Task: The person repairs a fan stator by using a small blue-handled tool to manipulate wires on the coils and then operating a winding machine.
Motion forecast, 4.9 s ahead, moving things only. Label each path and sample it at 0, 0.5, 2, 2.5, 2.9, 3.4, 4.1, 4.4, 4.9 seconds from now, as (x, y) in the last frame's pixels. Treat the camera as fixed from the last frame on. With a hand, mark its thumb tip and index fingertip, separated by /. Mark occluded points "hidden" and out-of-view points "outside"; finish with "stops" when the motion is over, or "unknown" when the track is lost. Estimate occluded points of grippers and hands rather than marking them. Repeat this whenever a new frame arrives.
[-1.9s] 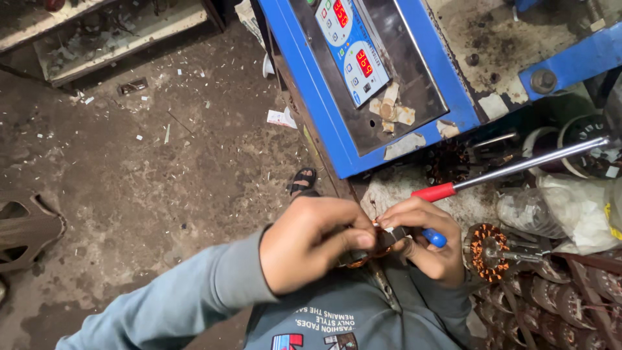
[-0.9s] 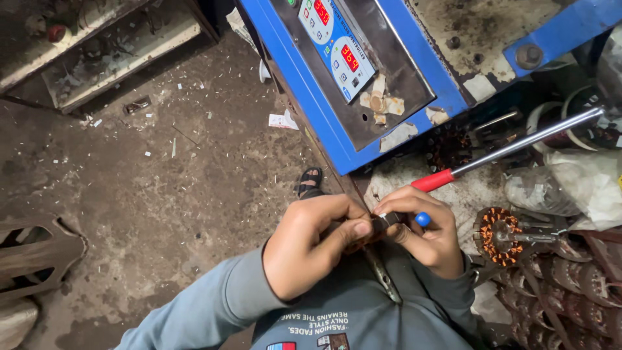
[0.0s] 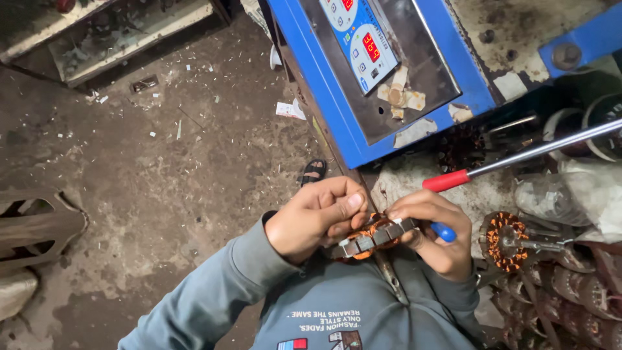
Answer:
copper-wound fan stator with shaft: (374, 238) (376, 248) (409, 257) (424, 272) (436, 293) (441, 298) (440, 299) (435, 303) (437, 308)
blue-handled screwdriver: (437, 229) (447, 242) outside (538, 233) (509, 263) (513, 278) (497, 294) (470, 281) (475, 269)
left hand: (361, 197)/(360, 216) (352, 208)/(359, 221) (404, 300)/(410, 274) (411, 338)/(416, 316) outside outside outside outside outside
right hand: (398, 233)/(396, 217) (404, 244)/(401, 221) outside (528, 240)/(516, 200) (491, 287)/(476, 241) (492, 305)/(476, 253) (464, 322)/(459, 267) (449, 304)/(436, 266) (446, 283)/(447, 254)

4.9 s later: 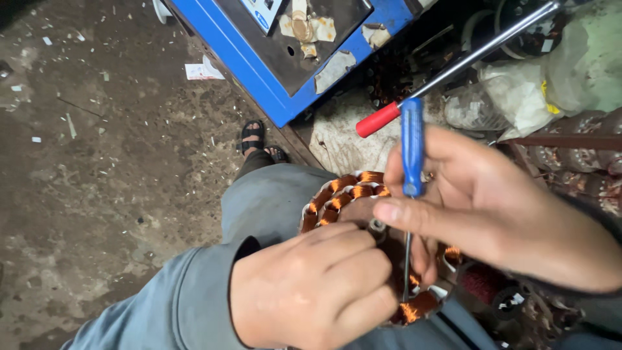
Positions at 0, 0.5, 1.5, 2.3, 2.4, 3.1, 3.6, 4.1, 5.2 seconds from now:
copper-wound fan stator with shaft: (377, 243) (387, 252) (389, 254) (393, 253) (388, 252) (384, 249) (360, 220) (350, 213) (336, 200)
blue-handled screwdriver: (411, 190) (358, 173) (392, 189) (440, 215) (455, 224) (469, 228) (545, 214) (492, 271) (468, 225)
left hand: (374, 316)/(370, 295) (377, 292)/(380, 267) (371, 301)/(375, 284) (389, 323)/(384, 303) (384, 321)/(378, 301) (377, 322)/(378, 302) (348, 259)/(329, 236) (340, 253)/(319, 227) (321, 233)/(306, 210)
right hand: (385, 213)/(384, 181) (343, 201)/(305, 123) (375, 210)/(345, 129) (418, 232)/(403, 141) (428, 239)/(435, 141) (445, 241)/(466, 153) (530, 196)/(478, 197) (480, 286)/(449, 246) (447, 231)/(428, 216)

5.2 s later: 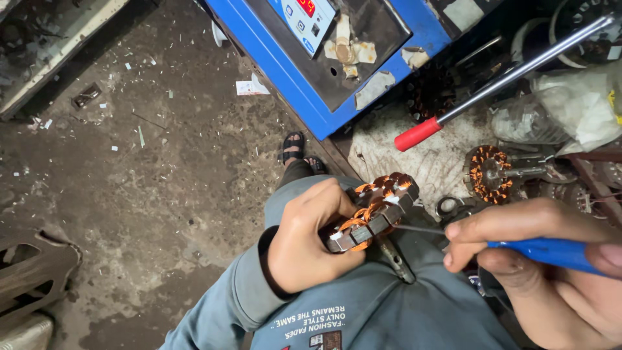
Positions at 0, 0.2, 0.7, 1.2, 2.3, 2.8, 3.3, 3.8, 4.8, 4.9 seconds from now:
copper-wound fan stator with shaft: (373, 214) (371, 214) (366, 209) (363, 209) (340, 219) (342, 218) (352, 206) (356, 202) (353, 202) (352, 200)
blue-handled screwdriver: (510, 244) (497, 245) (463, 282) (570, 239) (403, 190) (404, 192) (412, 180) (506, 269) (450, 253) (446, 256)
left hand: (358, 246)/(343, 223) (356, 247)/(341, 222) (354, 240)/(338, 219) (352, 240)/(340, 217) (328, 196)/(326, 193) (332, 191)/(327, 189) (362, 249)/(343, 200) (357, 230)/(337, 214) stops
right hand: (487, 249)/(468, 234) (475, 248)/(460, 228) (433, 271)/(419, 253) (526, 221)/(507, 202) (379, 202)/(364, 195) (377, 202)/(363, 195) (395, 183)/(376, 181) (525, 283)/(507, 237) (485, 292)/(465, 257) (454, 264)/(456, 247)

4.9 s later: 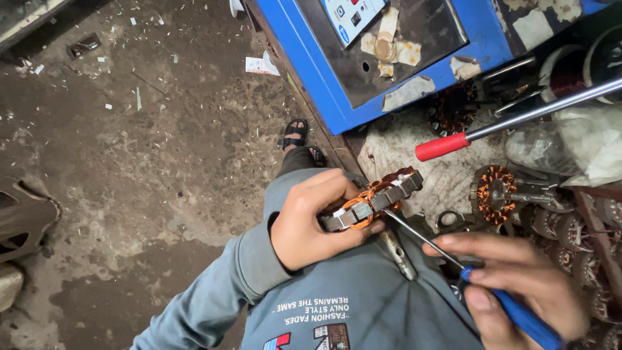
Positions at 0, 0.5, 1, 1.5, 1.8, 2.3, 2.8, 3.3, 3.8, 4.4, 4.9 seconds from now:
copper-wound fan stator with shaft: (372, 201) (371, 199) (369, 199) (370, 198) (371, 199) (371, 199) (370, 197) (366, 195) (365, 194) stops
blue-handled screwdriver: (469, 275) (454, 263) (438, 235) (404, 223) (408, 226) (408, 220) (399, 221) (456, 243) (430, 264) (455, 255) (488, 184)
left hand: (371, 231)/(351, 214) (371, 228)/(348, 211) (370, 227)/(347, 211) (368, 226)/(349, 209) (369, 227)/(349, 212) (370, 225)/(350, 211) (369, 223)/(349, 207) (365, 221)/(346, 207) (365, 219)/(345, 205) (368, 218)/(344, 203) (365, 214)/(342, 200)
right hand: (478, 286)/(480, 267) (460, 283)/(447, 245) (432, 240)/(426, 218) (416, 236)/(398, 238) (416, 235)/(399, 235) (419, 231)/(401, 235) (412, 232)/(396, 229) (420, 236)/(448, 249) (407, 228)/(397, 221) (421, 253)/(427, 243) (458, 211)/(465, 203)

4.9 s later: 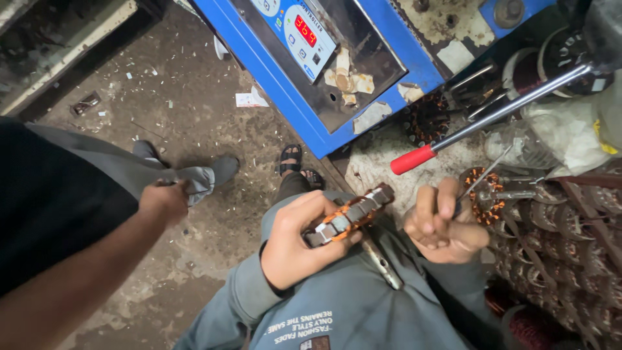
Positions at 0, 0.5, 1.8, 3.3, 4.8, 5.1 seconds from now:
copper-wound fan stator with shaft: (350, 216) (348, 212) (348, 216) (291, 156) (531, 14) outside
blue-handled screwdriver: (463, 197) (461, 219) (419, 262) (331, 201) outside outside
left hand: (352, 239)/(329, 229) (350, 237)/(329, 226) (352, 241)/(329, 230) (290, 180)/(271, 168) (470, 30)/outside outside
right hand: (439, 226)/(444, 218) (434, 208)/(432, 202) (377, 228)/(388, 229) (302, 174)/(299, 170) outside outside

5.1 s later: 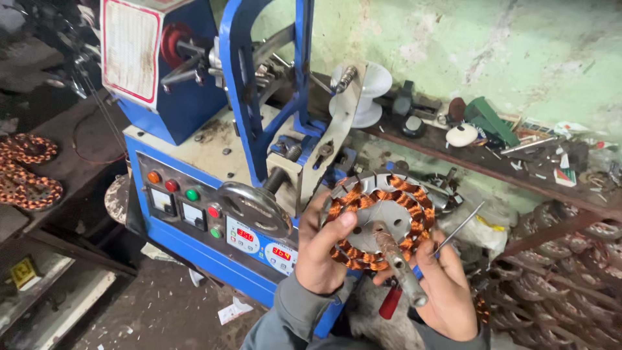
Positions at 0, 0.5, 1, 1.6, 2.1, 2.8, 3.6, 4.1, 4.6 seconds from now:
copper-wound fan stator with shaft: (379, 224) (379, 222) (381, 234) (385, 164) (342, 115) (310, 100) (322, 95) (323, 90) (328, 89)
metal handwheel of the winding machine: (255, 208) (255, 208) (255, 208) (255, 208) (249, 206) (237, 210) (250, 210) (259, 210) (258, 203)
left hand: (348, 216)/(355, 191) (352, 222)/(350, 197) (352, 242)/(349, 218) (313, 253)/(287, 231) (299, 263)/(291, 233) (267, 192)/(253, 185) unknown
right hand: (426, 233)/(402, 213) (398, 302)/(401, 293) (455, 262)/(449, 234) (390, 154)/(407, 133) (337, 103)/(355, 84) (322, 102)/(330, 87) (323, 93)/(346, 78) (320, 78)/(340, 67) (323, 74)/(341, 61)

